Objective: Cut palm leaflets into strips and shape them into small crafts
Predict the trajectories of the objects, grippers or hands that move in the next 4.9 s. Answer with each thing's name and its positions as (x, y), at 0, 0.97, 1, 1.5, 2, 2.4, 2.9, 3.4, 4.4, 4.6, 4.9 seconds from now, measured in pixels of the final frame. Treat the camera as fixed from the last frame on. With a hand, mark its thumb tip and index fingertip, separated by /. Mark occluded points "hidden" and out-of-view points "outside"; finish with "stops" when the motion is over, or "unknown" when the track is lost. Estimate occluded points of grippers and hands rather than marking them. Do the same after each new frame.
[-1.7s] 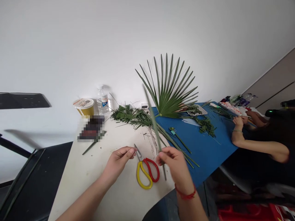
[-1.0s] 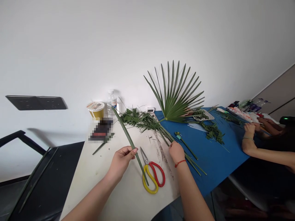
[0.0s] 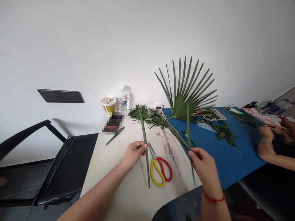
long green palm leaflet: (146, 143) (145, 145) (145, 145) (147, 145) (155, 150) (140, 142) (134, 138) (108, 133) (128, 130) (128, 125) (137, 121)
shorter green palm leaflet: (189, 141) (148, 143) (148, 144) (178, 146) (180, 144) stops
red and yellow scissors: (157, 162) (157, 162) (157, 162) (157, 162) (157, 162) (157, 162) (157, 162) (156, 161) (165, 165) (160, 157) (158, 154)
left hand: (149, 144)/(148, 148) (149, 145)/(146, 152) (149, 145)/(146, 152) (149, 145)/(149, 150) (151, 151)/(152, 152) (143, 140)/(149, 142) (135, 136)/(139, 138) (130, 132)/(131, 134) (136, 138)/(130, 127) (141, 141)/(134, 128) (148, 149)/(141, 132)
right hand: (188, 152)/(188, 152) (146, 151)/(148, 154) (146, 151)/(148, 153) (177, 142)/(178, 140) (163, 134)/(169, 144) (153, 135)/(151, 137) (157, 140)/(158, 139) (159, 170)/(159, 165) (159, 172)/(164, 166) (150, 163)/(159, 156) (148, 159)/(159, 154)

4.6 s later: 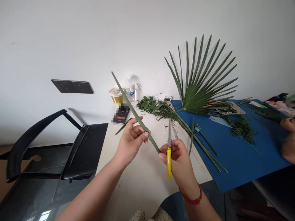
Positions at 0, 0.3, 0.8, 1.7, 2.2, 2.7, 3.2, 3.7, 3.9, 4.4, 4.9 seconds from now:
long green palm leaflet: (136, 115) (145, 111) (105, 117) (114, 116) (128, 114) (126, 113) (126, 114) (126, 113) (126, 113) (127, 113) (132, 115)
red and yellow scissors: (169, 149) (167, 146) (166, 156) (167, 157) (172, 162) (174, 165) stops
left hand: (149, 132)/(142, 118) (157, 141)/(150, 123) (140, 127)/(131, 125) (142, 128)/(135, 121) (147, 132)/(143, 123) (147, 134)/(142, 122) (148, 134)/(142, 122) (147, 133)/(142, 122) (147, 133)/(142, 122) (148, 133)/(143, 122) (151, 133)/(146, 124)
right hand: (158, 155)/(168, 149) (156, 150)/(168, 147) (161, 157)/(161, 160) (161, 159)/(163, 162) (167, 172)/(174, 163) (171, 178)/(176, 163) (170, 177)/(176, 162) (169, 174)/(177, 164) (169, 174)/(176, 162) (171, 173)/(178, 166) (170, 176)/(178, 167)

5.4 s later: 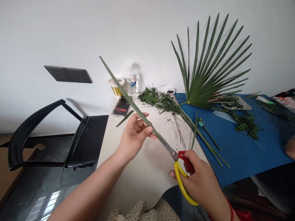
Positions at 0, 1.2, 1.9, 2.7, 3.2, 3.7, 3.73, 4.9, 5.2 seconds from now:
long green palm leaflet: (134, 106) (133, 106) (135, 106) (136, 105) (137, 105) (139, 106) (138, 106) (142, 108) (144, 108)
left hand: (154, 127)/(149, 116) (153, 126)/(148, 117) (155, 128)/(150, 118) (158, 130)/(153, 120) (158, 131)/(152, 119) (157, 132)/(152, 119) (157, 132)/(152, 119) (162, 137)/(157, 123) (162, 138)/(159, 124)
right hand: (172, 170)/(180, 163) (171, 172)/(183, 169) (171, 171)/(182, 168) (168, 170)/(181, 171) stops

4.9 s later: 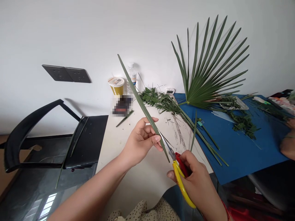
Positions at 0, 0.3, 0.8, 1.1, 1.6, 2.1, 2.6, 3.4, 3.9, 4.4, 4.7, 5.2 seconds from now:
long green palm leaflet: (143, 108) (145, 108) (150, 115) (149, 114) (143, 114) (146, 117) (148, 115) (149, 117) (153, 120) (148, 120) (151, 126) (150, 124)
left hand: (163, 137)/(158, 122) (164, 137)/(160, 124) (161, 132)/(160, 127) (158, 130)/(155, 137) (157, 129)/(154, 136) (158, 129)/(155, 138) (160, 131)/(156, 142) (160, 134)/(158, 144) (161, 135)/(159, 131) (156, 130)/(153, 136) stops

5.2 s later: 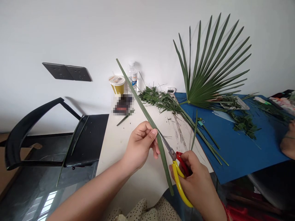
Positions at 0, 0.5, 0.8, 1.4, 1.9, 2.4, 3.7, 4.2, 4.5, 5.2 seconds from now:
long green palm leaflet: (151, 123) (153, 124) (154, 124) (152, 125) (153, 126) (155, 129) (155, 130) (156, 130) (156, 131) (156, 135)

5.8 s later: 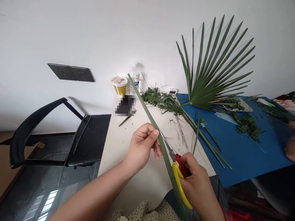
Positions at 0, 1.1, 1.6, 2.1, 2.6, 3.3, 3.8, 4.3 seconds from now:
long green palm leaflet: (160, 138) (167, 132) (164, 133) (163, 136) (162, 140) (161, 140) (163, 141) (163, 146)
red and yellow scissors: (176, 161) (176, 153) (174, 153) (174, 157) (175, 160) (175, 162) (175, 161) (175, 164)
left hand: (160, 130)/(156, 137) (127, 111)/(129, 108) (143, 118)/(147, 117) (159, 125)/(157, 132) (158, 127)/(156, 135) (159, 131)/(156, 139) (161, 134)/(158, 143) (157, 129)/(155, 137)
right hand: (173, 169)/(184, 173) (172, 160)/(176, 161) (170, 160)/(177, 161) (169, 163)/(179, 165) (170, 166)/(180, 168) (169, 170)/(179, 171) (170, 167)/(179, 171) (167, 173)/(180, 171)

